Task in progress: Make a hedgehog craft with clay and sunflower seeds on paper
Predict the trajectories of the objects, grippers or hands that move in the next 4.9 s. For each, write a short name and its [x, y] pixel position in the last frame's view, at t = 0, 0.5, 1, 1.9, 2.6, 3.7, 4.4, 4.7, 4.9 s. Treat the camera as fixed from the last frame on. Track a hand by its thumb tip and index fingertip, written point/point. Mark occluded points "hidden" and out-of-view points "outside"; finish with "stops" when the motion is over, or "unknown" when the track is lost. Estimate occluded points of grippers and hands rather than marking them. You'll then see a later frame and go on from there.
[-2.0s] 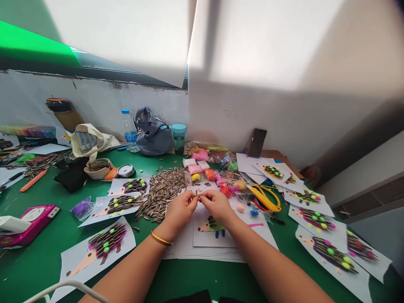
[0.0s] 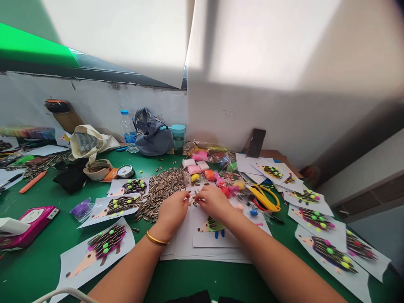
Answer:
sunflower seed: hidden [194, 197] [200, 198] [204, 201] [217, 218] [215, 218] stops
left hand: [186, 199]/[189, 198] [190, 200]/[191, 202] [200, 198]/[198, 199] [204, 201]/[202, 206] [199, 215]/[205, 212] [199, 214]/[204, 212] [199, 214]/[204, 212] [199, 216]/[206, 213] [200, 217]/[207, 216]
right hand: [199, 201]/[195, 201] [200, 199]/[195, 198] [204, 194]/[199, 193] [207, 202]/[205, 200] [221, 218]/[218, 219] [218, 219]/[217, 219] [219, 218]/[213, 218] [221, 219]/[216, 218] [219, 221]/[217, 221]

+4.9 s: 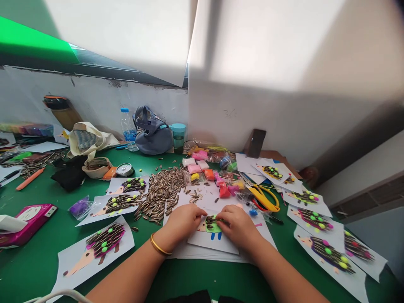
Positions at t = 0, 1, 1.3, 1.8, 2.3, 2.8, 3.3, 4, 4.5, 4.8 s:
sunflower seed: hidden hidden hidden hidden hidden hidden hidden [190, 197] [207, 204] [210, 210]
left hand: [199, 217]/[207, 215] [197, 220]/[207, 218] [196, 222]/[207, 220] [196, 222]/[207, 220] [196, 222]/[206, 220] [197, 212]/[201, 210] [185, 186]/[188, 192] [189, 199]/[188, 202] [208, 204]/[204, 212] [212, 209]/[208, 218]
right hand: [219, 221]/[216, 221] [220, 220]/[212, 220] [220, 221]/[212, 221] [218, 221]/[209, 219] [221, 221]/[214, 223] [221, 218]/[214, 218] [224, 214]/[217, 211] [221, 214]/[215, 213] [212, 212]/[207, 206] [213, 213]/[209, 213]

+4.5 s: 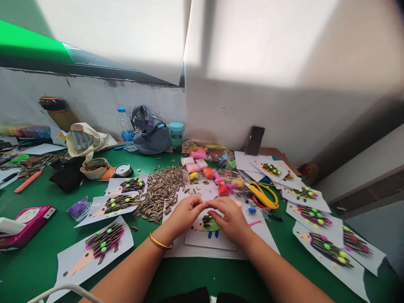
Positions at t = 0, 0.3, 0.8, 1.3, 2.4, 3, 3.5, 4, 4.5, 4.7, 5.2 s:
sunflower seed: [206, 203] [209, 209] [212, 213] [211, 214] hidden hidden hidden hidden hidden hidden hidden
sunflower seed: hidden hidden hidden hidden hidden [189, 195] [210, 207] [215, 220] [211, 222] stops
left hand: [206, 203]/[202, 210] [210, 208]/[207, 216] [198, 213]/[203, 213] [198, 213]/[203, 214] [195, 207]/[199, 204] [189, 195]/[190, 196] [214, 209]/[210, 212] [196, 209]/[198, 207] [194, 214]/[197, 209] stops
right hand: [210, 210]/[205, 205] [212, 212]/[208, 212] [216, 213]/[212, 212] [214, 214]/[211, 215] [216, 212]/[211, 210] [218, 208]/[212, 207] [214, 212]/[209, 208] [220, 221]/[215, 221] [215, 223]/[211, 223] stops

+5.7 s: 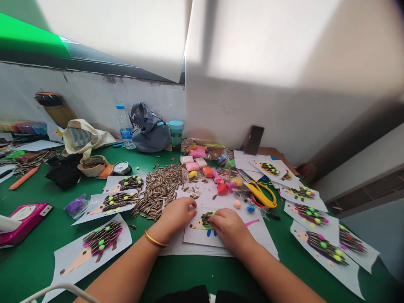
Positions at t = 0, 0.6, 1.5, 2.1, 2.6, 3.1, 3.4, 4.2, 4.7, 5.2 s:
left hand: [194, 211]/[196, 207] [187, 192]/[186, 195] [209, 216]/[211, 219] [196, 234]/[203, 211] [197, 234]/[203, 212] [197, 234]/[203, 212] [198, 233]/[203, 212] [201, 230]/[203, 209] [181, 192]/[182, 190] [186, 191]/[185, 193]
right hand: [214, 222]/[211, 224] [221, 212]/[218, 214] [216, 220]/[214, 221] [215, 225]/[215, 228] [213, 223]/[215, 228] [212, 224]/[213, 226] [212, 224]/[213, 226] [225, 210]/[222, 211] stops

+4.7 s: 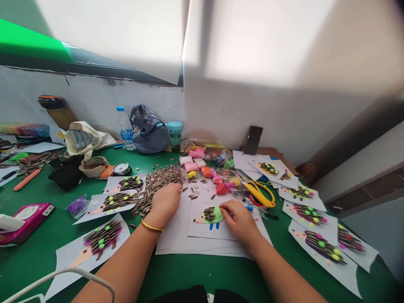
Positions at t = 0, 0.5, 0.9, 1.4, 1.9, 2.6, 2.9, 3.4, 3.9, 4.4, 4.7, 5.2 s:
sunflower seed: hidden hidden hidden hidden [214, 221] [223, 216] [219, 216] [219, 217] stops
left hand: [179, 192]/[181, 190] [184, 191]/[184, 193] [192, 199]/[192, 199] [187, 196]/[186, 199] [216, 225]/[212, 227] [201, 218]/[201, 207] [200, 228]/[203, 208] stops
right hand: [223, 209]/[220, 210] [223, 210]/[220, 212] [224, 210]/[220, 211] [223, 209]/[220, 211] [219, 221]/[213, 221] [226, 215]/[224, 218] [225, 217]/[219, 216] [224, 220]/[218, 219] stops

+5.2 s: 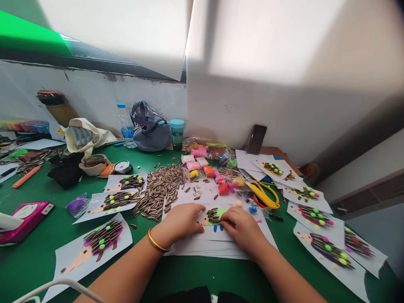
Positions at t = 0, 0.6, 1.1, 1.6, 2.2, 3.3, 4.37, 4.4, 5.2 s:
sunflower seed: hidden hidden hidden hidden hidden [209, 205] [198, 194] [197, 193] [198, 188]
left hand: [202, 230]/[205, 210] [202, 230]/[205, 209] [201, 230]/[205, 210] [198, 212]/[197, 207] [199, 209]/[198, 211] [209, 204]/[208, 214] [197, 198]/[198, 204] [196, 197]/[197, 203] [199, 190]/[197, 198]
right hand: [224, 221]/[222, 223] [223, 220]/[220, 222] [230, 211]/[225, 211] [216, 198]/[213, 200] [205, 193]/[204, 194] [213, 208]/[209, 206] [202, 198]/[199, 199] [201, 196]/[198, 198] [201, 193]/[196, 193]

